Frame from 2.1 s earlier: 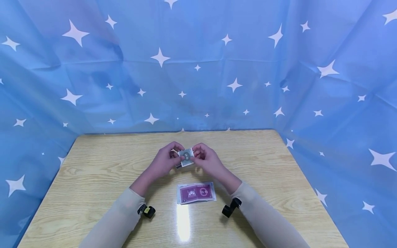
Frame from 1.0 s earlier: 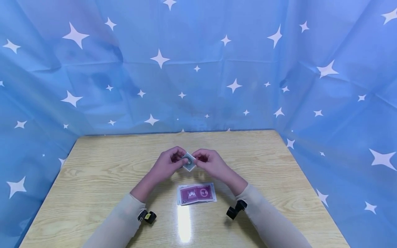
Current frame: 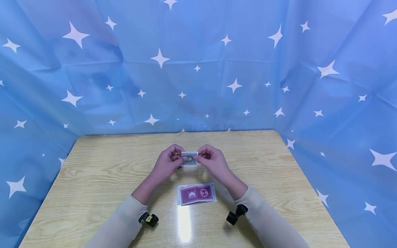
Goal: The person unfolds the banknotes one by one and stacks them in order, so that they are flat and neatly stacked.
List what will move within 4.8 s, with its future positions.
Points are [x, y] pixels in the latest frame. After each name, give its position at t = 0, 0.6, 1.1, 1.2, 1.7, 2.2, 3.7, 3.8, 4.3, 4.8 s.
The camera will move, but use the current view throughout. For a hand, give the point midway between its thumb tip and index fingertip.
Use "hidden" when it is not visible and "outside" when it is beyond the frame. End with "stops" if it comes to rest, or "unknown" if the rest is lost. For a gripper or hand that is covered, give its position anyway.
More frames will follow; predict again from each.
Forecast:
gray-green banknote: [190, 158] [191, 160] [190, 161] [190, 161] [191, 161] [192, 160] [194, 161] [193, 161] [190, 165] [188, 166]
right hand: [200, 156] [200, 157] [200, 158] [200, 158] [200, 158] [202, 156] [205, 155] [205, 155] [206, 157] [206, 162]

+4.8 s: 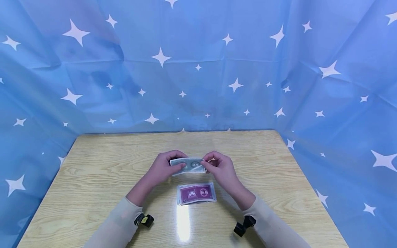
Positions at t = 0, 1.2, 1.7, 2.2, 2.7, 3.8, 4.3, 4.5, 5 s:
gray-green banknote: [189, 166] [195, 181] [196, 191] stops
left hand: [192, 163] [190, 178] [192, 189] [191, 193] [190, 193] [192, 190] [189, 182] [185, 175] [180, 163]
right hand: [207, 162] [213, 177] [213, 185] [212, 188] [212, 189] [210, 189] [207, 184] [204, 180] [199, 165]

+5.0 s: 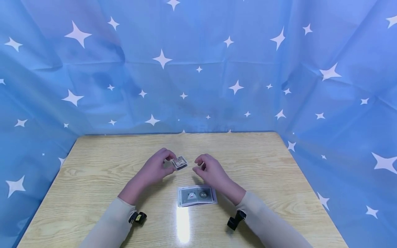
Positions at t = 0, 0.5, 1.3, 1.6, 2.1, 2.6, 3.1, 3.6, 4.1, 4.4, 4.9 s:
beige banknote: [179, 163] [180, 163] [179, 162] [179, 161] [179, 161] [181, 162] [183, 162] [185, 161] [187, 160] stops
left hand: [181, 165] [183, 161] [185, 163] [185, 163] [184, 162] [184, 159] [186, 159] [188, 160] [189, 160] [190, 161] [193, 161]
right hand: [199, 166] [194, 160] [189, 162] [189, 164] [189, 164] [190, 162] [191, 159] [195, 158] [198, 159] stops

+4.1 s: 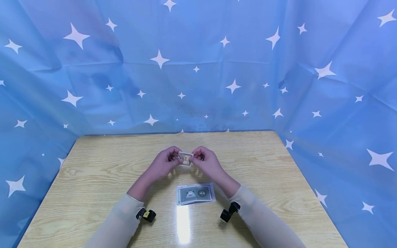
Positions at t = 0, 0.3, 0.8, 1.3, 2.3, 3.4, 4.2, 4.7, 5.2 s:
beige banknote: [185, 159] [186, 159] [187, 161] [187, 162] [188, 160] [188, 161] [188, 161] [189, 161] [191, 168]
left hand: [188, 159] [189, 160] [191, 160] [192, 160] [193, 156] [193, 158] [191, 160] [186, 159] [185, 166]
right hand: [196, 158] [196, 159] [197, 161] [197, 161] [197, 159] [197, 162] [201, 161] [205, 161] [208, 167]

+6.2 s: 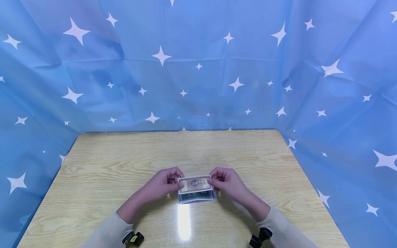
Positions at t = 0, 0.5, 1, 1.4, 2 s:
beige banknote: [195, 184] [196, 189] stops
left hand: [188, 184] [190, 190] stops

